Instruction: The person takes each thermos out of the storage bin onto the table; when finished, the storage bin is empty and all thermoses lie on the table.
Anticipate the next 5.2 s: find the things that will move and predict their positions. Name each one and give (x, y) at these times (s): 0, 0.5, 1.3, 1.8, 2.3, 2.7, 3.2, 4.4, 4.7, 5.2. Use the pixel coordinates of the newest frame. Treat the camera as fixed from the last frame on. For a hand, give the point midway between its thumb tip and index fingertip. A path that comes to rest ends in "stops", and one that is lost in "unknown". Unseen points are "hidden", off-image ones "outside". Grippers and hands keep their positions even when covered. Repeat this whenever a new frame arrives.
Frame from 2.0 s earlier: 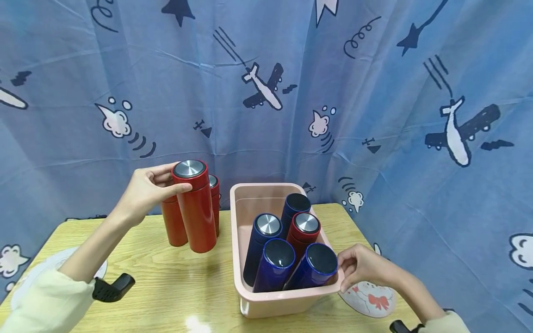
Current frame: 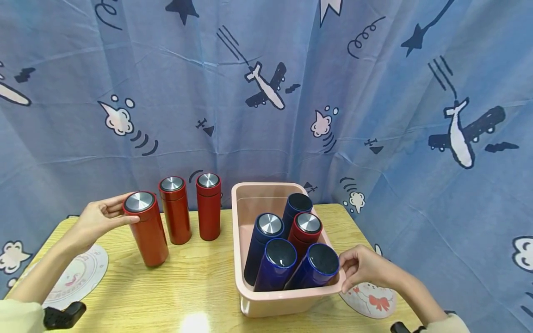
red thermos with silver top: (147, 229) (141, 219) (144, 214) stops
left hand: (151, 205) (143, 195) (141, 190) (139, 190) (140, 191) (143, 189) (128, 195) (168, 215) (185, 221) (221, 233)

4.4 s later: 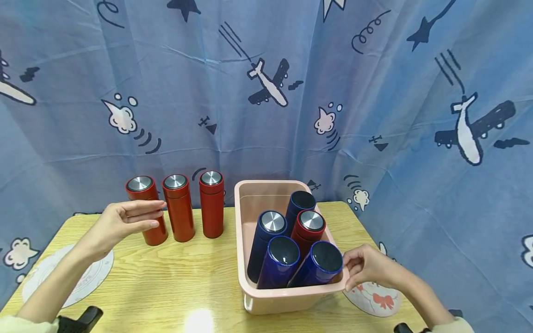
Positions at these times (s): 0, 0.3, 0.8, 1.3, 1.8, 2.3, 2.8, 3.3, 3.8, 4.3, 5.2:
navy thermos with silver top: (264, 245) (264, 245) (264, 245) (264, 245) (264, 245) (264, 246) (265, 245) (265, 245) (265, 244) (265, 233) (263, 210)
left hand: (171, 213) (188, 219) (224, 231) (253, 233) (269, 221) (279, 222) (281, 221) (284, 221) (283, 220) (281, 206) (276, 174)

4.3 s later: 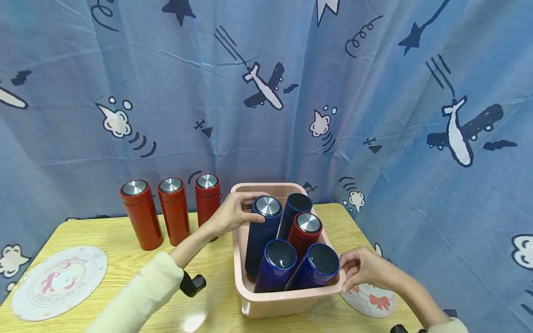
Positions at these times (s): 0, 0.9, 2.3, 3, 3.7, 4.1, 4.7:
navy thermos with silver top: (261, 236) (259, 213) (219, 207) (199, 228) (193, 239) (192, 241) (198, 238)
left hand: (278, 208) (272, 177) (227, 165) (206, 192) (202, 209) (201, 212) (207, 210)

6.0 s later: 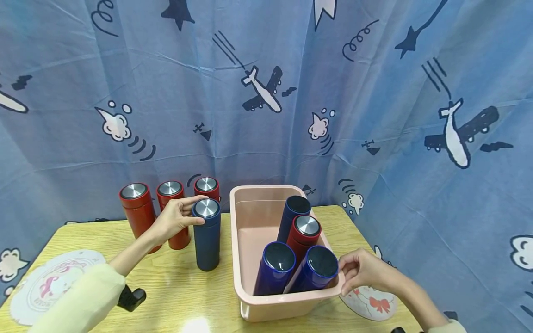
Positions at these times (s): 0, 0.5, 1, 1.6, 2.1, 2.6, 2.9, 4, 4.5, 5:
left hand: (216, 208) (217, 208) (216, 209) (208, 210) (197, 215) (203, 227) (215, 235) (268, 256) (281, 256) (289, 253)

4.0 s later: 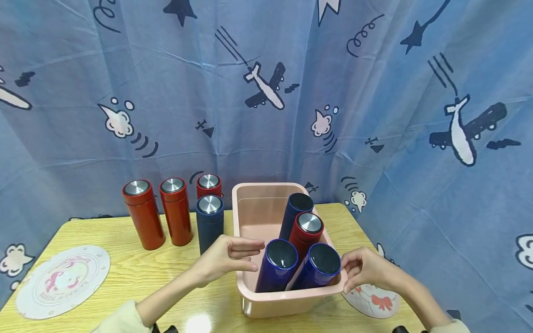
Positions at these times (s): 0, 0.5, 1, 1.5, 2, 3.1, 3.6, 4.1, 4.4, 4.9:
glossy blue thermos with black top: (276, 269) (275, 270) (276, 270) (276, 271) (275, 267) (271, 261) (268, 256) (263, 243) (259, 231) (252, 221)
left hand: (270, 253) (283, 254) (292, 251) (293, 258) (291, 251) (287, 238) (283, 230) (275, 211) (269, 197) (258, 183)

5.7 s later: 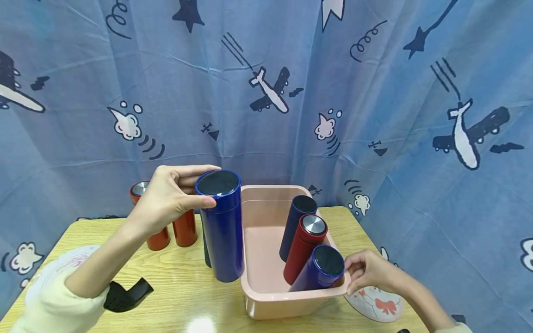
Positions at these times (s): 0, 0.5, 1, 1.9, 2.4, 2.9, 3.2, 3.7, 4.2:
glossy blue thermos with black top: (223, 226) (209, 236) (204, 252) (192, 261) (182, 252) (179, 244) (181, 240) stops
left hand: (230, 186) (216, 201) (214, 225) (201, 233) (189, 225) (185, 217) stops

